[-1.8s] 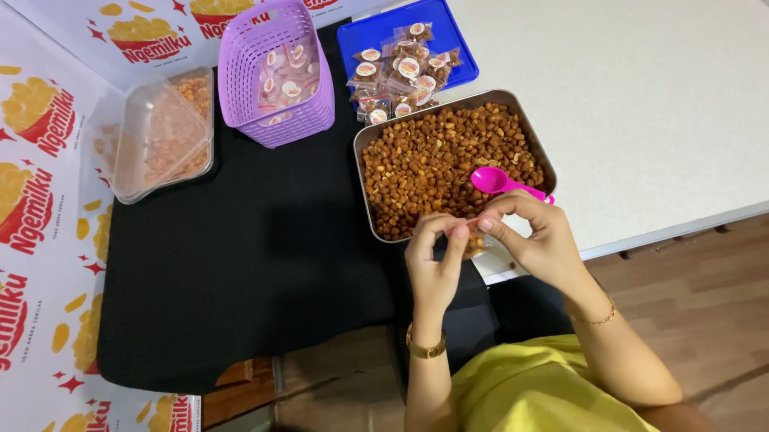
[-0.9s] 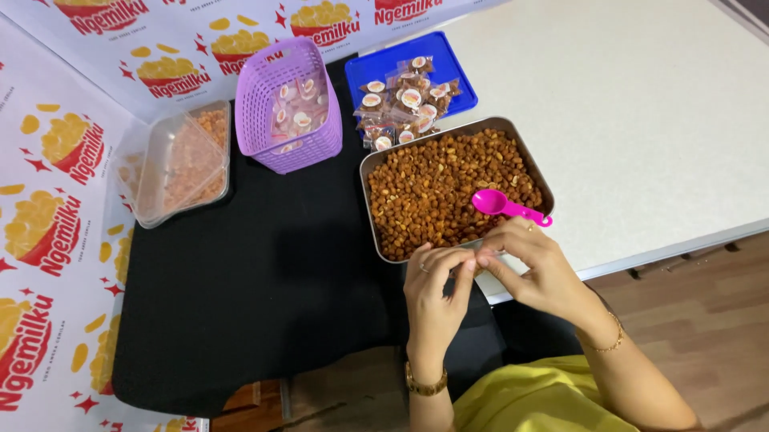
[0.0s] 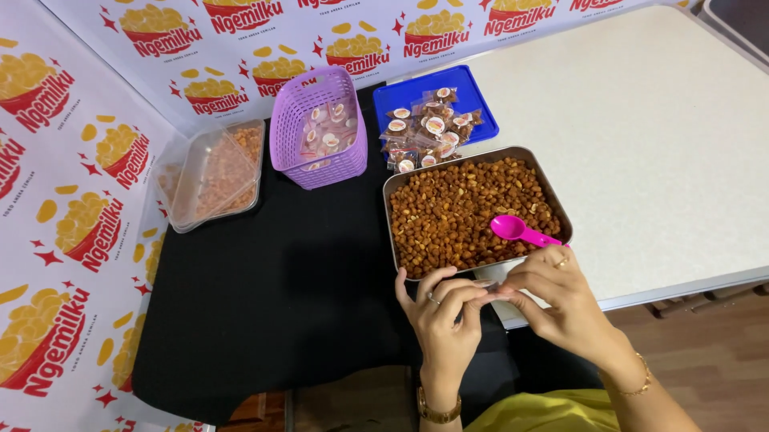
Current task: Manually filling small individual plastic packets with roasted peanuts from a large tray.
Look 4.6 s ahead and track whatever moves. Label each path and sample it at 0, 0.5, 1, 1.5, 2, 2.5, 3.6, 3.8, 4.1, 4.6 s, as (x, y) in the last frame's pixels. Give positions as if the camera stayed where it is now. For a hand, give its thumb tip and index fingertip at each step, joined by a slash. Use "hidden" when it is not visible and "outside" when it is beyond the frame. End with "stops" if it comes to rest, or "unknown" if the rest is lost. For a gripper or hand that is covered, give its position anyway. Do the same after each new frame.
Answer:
small clear peanut packet: (491, 292) (513, 311) (532, 329) (510, 361) (520, 360) (521, 360) (522, 355) (515, 354) (521, 352) (475, 310)
left hand: (485, 287)/(484, 298) (501, 297)/(503, 308) (516, 322)/(516, 334) (494, 353)/(492, 356) (517, 351)/(523, 360) (511, 349)/(519, 350) (541, 363)/(535, 339) (539, 366)/(528, 342) (540, 366)/(530, 338) (477, 317)/(476, 297)
right hand: (498, 297)/(501, 294) (515, 316)/(513, 302) (544, 329)/(541, 328) (521, 363)/(528, 363) (528, 357)/(531, 365) (530, 358)/(529, 357) (545, 345)/(541, 347) (534, 353)/(523, 337) (545, 344)/(538, 337) (556, 310)/(552, 309)

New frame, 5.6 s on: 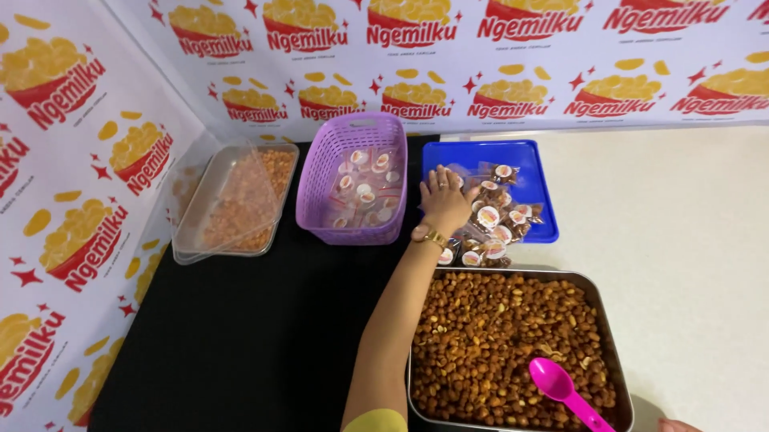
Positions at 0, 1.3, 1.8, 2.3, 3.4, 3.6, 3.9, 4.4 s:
pink plastic scoop: (567, 394) (567, 394) (567, 394) (567, 394) (567, 394) (567, 394) (567, 394) (555, 372)
small clear peanut packet: (452, 179) (433, 176) stops
small clear peanut packet: hidden hidden hidden (383, 153) (499, 382) (499, 391) (483, 420) outside
left hand: (478, 187)/(450, 173) (352, 182)/(350, 176) (363, 157)/(364, 153) (400, 155)/(391, 131) (518, 405)/(505, 358) (522, 414)/(505, 370) (510, 423)/(484, 394) outside/(403, 426)

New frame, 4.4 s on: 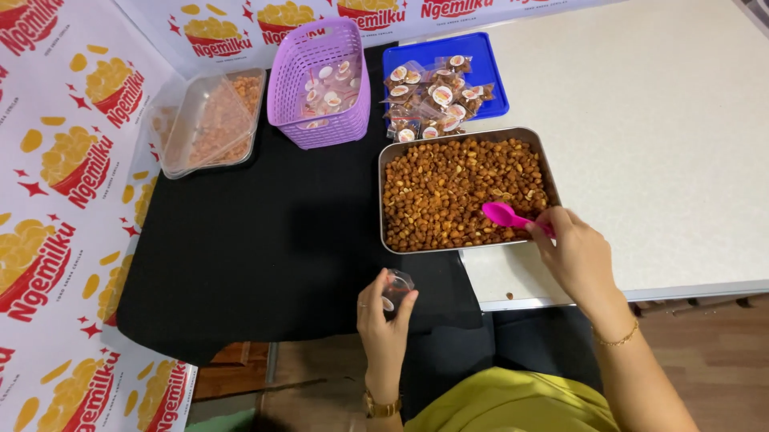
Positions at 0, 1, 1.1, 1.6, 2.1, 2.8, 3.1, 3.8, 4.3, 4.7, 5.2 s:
pink plastic scoop: (514, 220) (450, 208) (454, 204) (467, 189) (447, 199) (446, 167) (443, 179) (465, 170) (452, 197) (449, 195) (466, 182)
small clear peanut packet: (394, 292) (403, 294) (406, 288) (423, 231) (420, 230) (385, 252) (390, 253) (418, 238) (425, 235) (420, 233) (396, 255)
left hand: (414, 294)/(385, 270) (420, 297)/(392, 272) (424, 292)/(398, 269) (448, 232)/(414, 207) (443, 227)/(409, 206) (399, 252)/(377, 231) (407, 257)/(375, 234) (442, 237)/(408, 212) (449, 229)/(417, 207) (441, 230)/(410, 209) (376, 251)/(389, 224)
right hand: (528, 226)/(542, 224) (468, 191)/(456, 202) (478, 186)/(464, 196) (491, 158)/(482, 172) (455, 195)/(447, 190) (457, 157)/(448, 163) (458, 160)/(448, 173) (490, 137)/(474, 152) (465, 177)/(457, 183) (465, 185)/(449, 183) (479, 165)/(471, 172)

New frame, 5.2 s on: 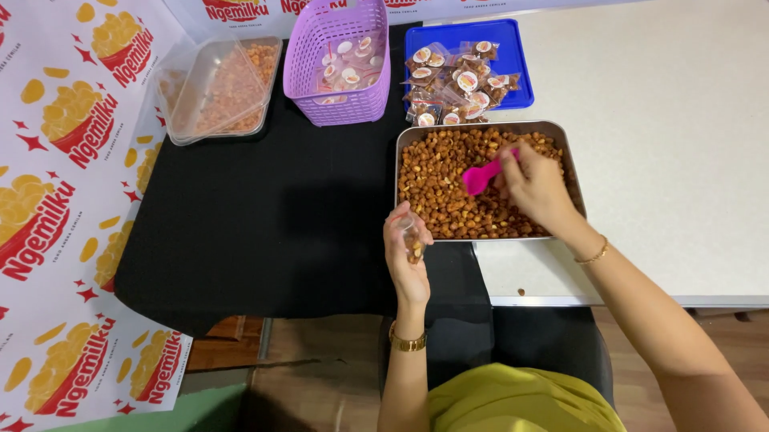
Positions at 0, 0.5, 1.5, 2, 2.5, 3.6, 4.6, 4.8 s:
pink plastic scoop: (488, 172) (495, 168) (493, 171) (503, 153) (485, 164) (498, 148) (492, 169) (486, 174)
small clear peanut packet: (412, 240) (419, 233) (455, 201) (412, 220) (410, 246) (448, 201) stops
left hand: (393, 234)/(407, 207) (405, 239)/(420, 208) (478, 209)/(448, 175) (383, 217)/(417, 187) (380, 243)/(406, 214) (463, 210)/(434, 176) (465, 202)/(439, 172) (462, 202)/(439, 171)
right hand: (506, 154)/(495, 161) (524, 147)/(508, 155) (522, 150)/(506, 155) (531, 140)/(515, 141) (508, 149)/(494, 156) (536, 128)/(516, 135) (518, 159)/(503, 153) (519, 164)/(501, 156)

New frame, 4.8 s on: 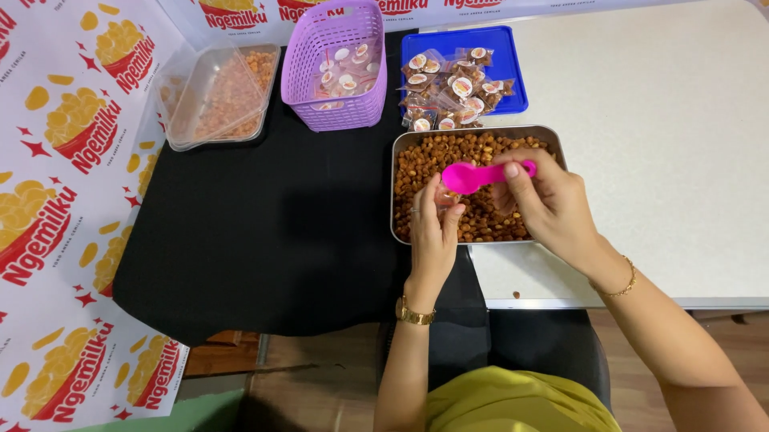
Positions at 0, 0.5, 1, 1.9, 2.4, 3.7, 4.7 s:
pink plastic scoop: (481, 176) (502, 189) (491, 216) stops
small clear peanut packet: (446, 200) (419, 209) (461, 215) (474, 184) (479, 181) (493, 188) (506, 205)
left hand: (458, 204)/(435, 174) (404, 197)/(423, 172) (453, 201)/(462, 182) (488, 181)/(485, 169) (469, 173)/(472, 167) (479, 177)/(477, 177) (495, 192)/(486, 201)
right hand: (513, 165)/(495, 159) (507, 202)/(501, 195) (492, 240)/(494, 205) (489, 174)/(490, 170) (483, 173)/(486, 166) (481, 184)/(484, 182) (520, 193)/(515, 199)

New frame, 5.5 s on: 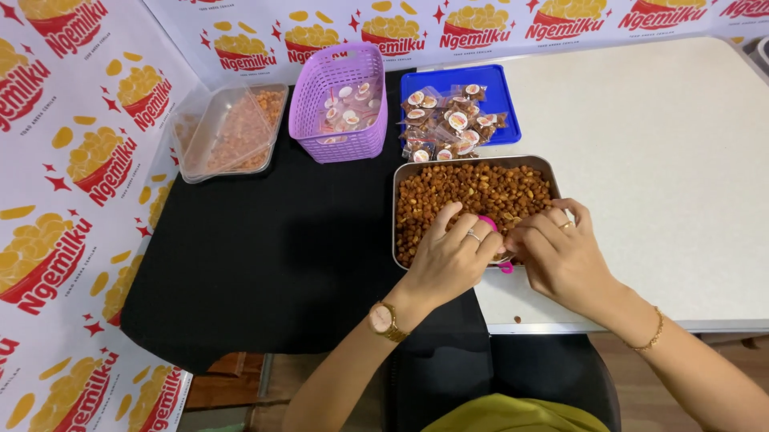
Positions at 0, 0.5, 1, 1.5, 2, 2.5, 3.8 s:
small clear peanut packet: (505, 253) (513, 269) (480, 240) (449, 122) hidden hidden hidden
small clear empty packet: hidden hidden hidden hidden hidden (370, 99) (458, 219)
left hand: (498, 235)/(489, 246) (519, 261)/(490, 265) (475, 223)/(469, 218) (425, 217)/(422, 207) (423, 228)/(431, 224) (418, 221)/(422, 217) (466, 223)/(462, 192)
right hand: (513, 239)/(515, 242) (534, 255)/(544, 260) (480, 225)/(474, 223) (438, 134)/(441, 125) (369, 123)/(365, 110) (376, 85)/(369, 81) (462, 214)/(460, 207)

